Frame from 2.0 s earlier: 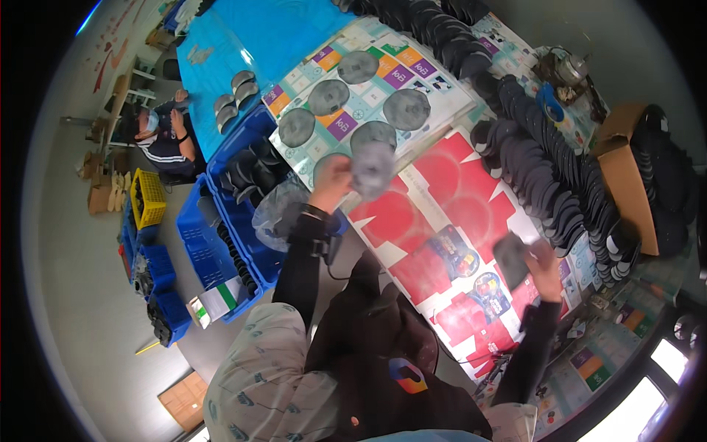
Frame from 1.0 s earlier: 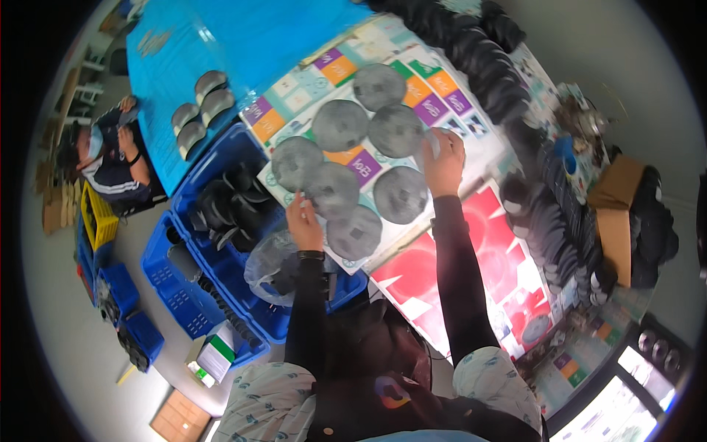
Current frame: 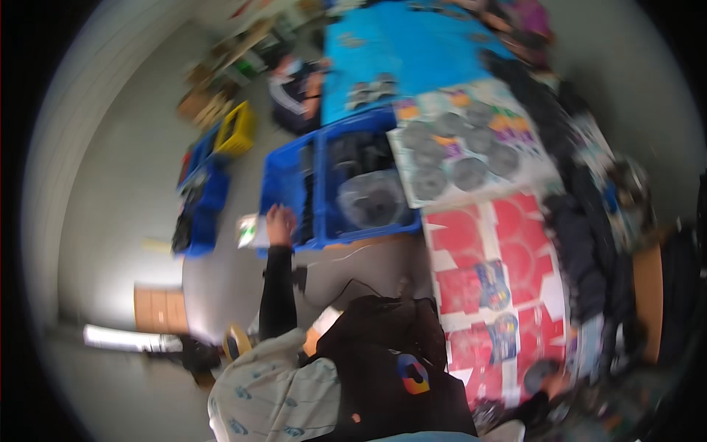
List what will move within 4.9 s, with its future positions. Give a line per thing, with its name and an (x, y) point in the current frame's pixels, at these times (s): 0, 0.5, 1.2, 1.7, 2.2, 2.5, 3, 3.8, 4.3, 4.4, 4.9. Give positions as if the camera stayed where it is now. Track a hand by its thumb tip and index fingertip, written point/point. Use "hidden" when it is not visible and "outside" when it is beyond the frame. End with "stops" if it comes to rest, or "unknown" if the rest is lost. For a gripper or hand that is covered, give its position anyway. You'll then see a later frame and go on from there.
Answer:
gray round fabric pad: (541, 377) (543, 372) (524, 344) (430, 237) (382, 177) (396, 154) (416, 148) stops
left hand: (280, 207)/(277, 203) (231, 264)/(234, 265) (305, 240)/(309, 240) (284, 244)/(289, 245) (270, 254)/(275, 255) (272, 242)/(278, 242) (280, 229)/(286, 230) (253, 195)/(232, 179) (251, 194)/(229, 179) (254, 195)/(235, 178) (281, 201)/(266, 180)
right hand: (556, 374)/(564, 365) (566, 359)/(568, 360) (553, 343)/(557, 343) (487, 245)/(489, 238) (432, 183)/(437, 175) (442, 161)/(447, 154) (453, 158)/(457, 151) (454, 152)/(457, 149) (454, 154)/(456, 150) (454, 154)/(456, 149) (447, 154)/(451, 148)

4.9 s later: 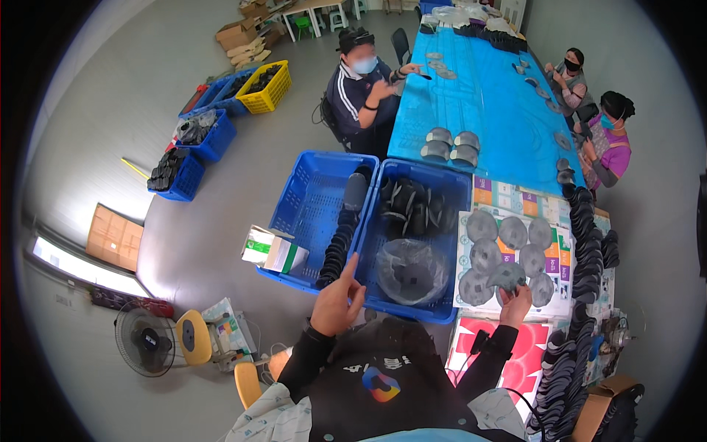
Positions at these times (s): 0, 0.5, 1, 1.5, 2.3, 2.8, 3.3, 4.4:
gray round fabric pad: (506, 276) (506, 277) (511, 279) (512, 284) (510, 260) stops
left hand: (361, 291)/(351, 255) (356, 284)/(339, 253) (362, 285)/(354, 254) (375, 301)/(380, 270) (386, 286)/(394, 261) (376, 280)/(377, 257) (259, 237)/(276, 215) (114, 276)/(129, 279)
right hand: (519, 288)/(521, 279) (521, 289)/(523, 280) (523, 289)/(524, 282) (521, 290)/(523, 288) (516, 271)/(525, 268) (496, 262)/(506, 254) (422, 334)/(427, 283) outside

